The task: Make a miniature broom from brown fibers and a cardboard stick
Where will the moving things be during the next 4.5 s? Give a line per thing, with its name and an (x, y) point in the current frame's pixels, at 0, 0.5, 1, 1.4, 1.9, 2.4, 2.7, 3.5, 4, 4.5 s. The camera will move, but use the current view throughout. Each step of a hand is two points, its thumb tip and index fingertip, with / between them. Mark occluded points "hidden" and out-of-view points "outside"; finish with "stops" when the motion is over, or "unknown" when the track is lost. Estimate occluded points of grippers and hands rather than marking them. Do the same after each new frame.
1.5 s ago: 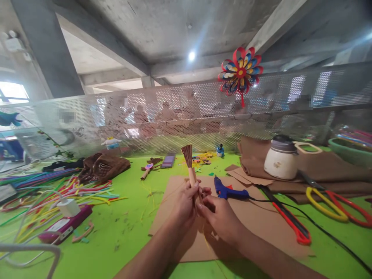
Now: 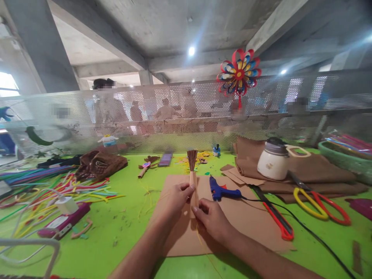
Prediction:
blue hot glue gun: (220, 191) (218, 190) (227, 178) (222, 176) (220, 180) (221, 182) (220, 187) (221, 179) (221, 179) (219, 192)
right hand: (193, 205)/(198, 216) (227, 197)/(221, 194) (224, 185)/(220, 183) (221, 177)/(221, 190) (221, 182)/(223, 197) (222, 185)/(225, 200) (221, 190)/(226, 204) (222, 182)/(227, 198) (222, 182)/(226, 197) (219, 194)/(225, 209)

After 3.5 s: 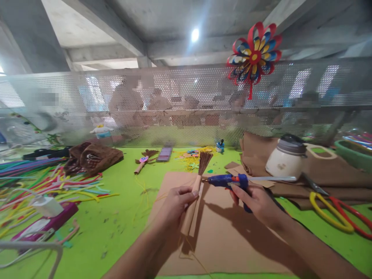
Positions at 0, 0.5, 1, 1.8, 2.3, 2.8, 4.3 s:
blue hot glue gun: (232, 182) (232, 182) (229, 198) (227, 201) (228, 199) (228, 208) (230, 208)
right hand: (234, 187)/(239, 205) (233, 187)/(237, 204) (230, 202)/(236, 219) (230, 207)/(240, 222) (231, 205)/(238, 221) (232, 215)/(242, 229) (234, 215)/(245, 230)

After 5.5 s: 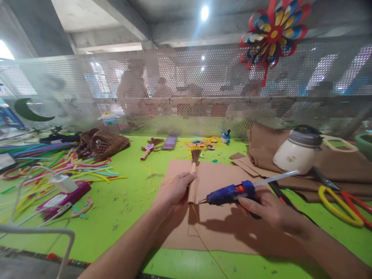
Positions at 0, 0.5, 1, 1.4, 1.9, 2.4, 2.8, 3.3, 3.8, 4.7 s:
blue hot glue gun: (234, 194) (235, 192) (234, 190) (233, 182) (232, 189) (232, 191) (231, 189) (234, 178) stops
right hand: (238, 200)/(248, 214) (239, 200)/(248, 215) (238, 197)/(244, 214) (237, 187)/(236, 202) (237, 194)/(238, 209) (237, 196)/(237, 211) (234, 193)/(236, 210) (236, 181)/(237, 198) (238, 181)/(240, 197) (238, 185)/(244, 199)

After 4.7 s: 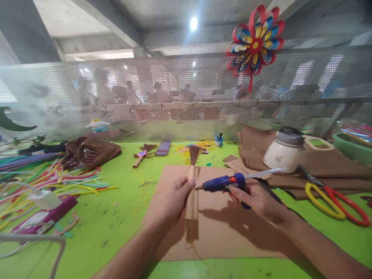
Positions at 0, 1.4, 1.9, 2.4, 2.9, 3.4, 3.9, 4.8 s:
blue hot glue gun: (228, 184) (231, 178) (234, 172) stops
left hand: (199, 181)/(198, 184) (201, 183)/(203, 183) (201, 183)/(206, 183) (200, 183)/(206, 181) (199, 182)/(206, 180) stops
right hand: (230, 189)/(238, 202) (234, 181)/(238, 195) (236, 176)/(241, 192) (236, 177)/(242, 193) (237, 176)/(242, 193) (239, 175)/(244, 192) (238, 180)/(242, 197) (238, 180)/(244, 195)

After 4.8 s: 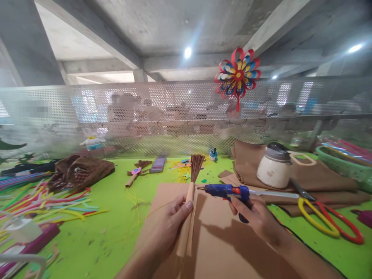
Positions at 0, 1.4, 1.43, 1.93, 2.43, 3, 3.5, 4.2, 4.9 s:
miniature broom with brown bristles and cardboard handle: (189, 203) (183, 200) (183, 200) (180, 192) (192, 226) (205, 258) (201, 261) (201, 258) (201, 265)
blue hot glue gun: (231, 192) (230, 187) (230, 188) (226, 199) (234, 202) stops
left hand: (193, 202)/(201, 198) (189, 200)/(191, 200) (189, 200)/(191, 200) (184, 199)/(181, 204) (194, 231)/(188, 237) (201, 270)/(203, 263) (202, 268)/(198, 260) (190, 263)/(191, 266) (182, 273)/outside
right hand: (232, 199)/(240, 216) (229, 191)/(225, 185) (229, 193)/(224, 186) (232, 193)/(225, 193) (207, 224)/(204, 229) (218, 269)/(217, 268) (203, 270)/(208, 267) (205, 259)/(208, 265) (210, 262)/(215, 273)

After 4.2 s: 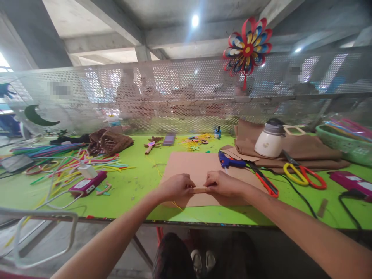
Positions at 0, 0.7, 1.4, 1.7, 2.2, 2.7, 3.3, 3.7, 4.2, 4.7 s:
left hand: (194, 190)/(195, 193) (190, 193)/(189, 199) (189, 195)/(191, 195) (188, 195)/(190, 193) (188, 193)/(189, 192) (188, 193)/(190, 191) (183, 194)/(184, 197) (184, 193)/(185, 197) (183, 194)/(180, 201) (183, 194)/(181, 198)

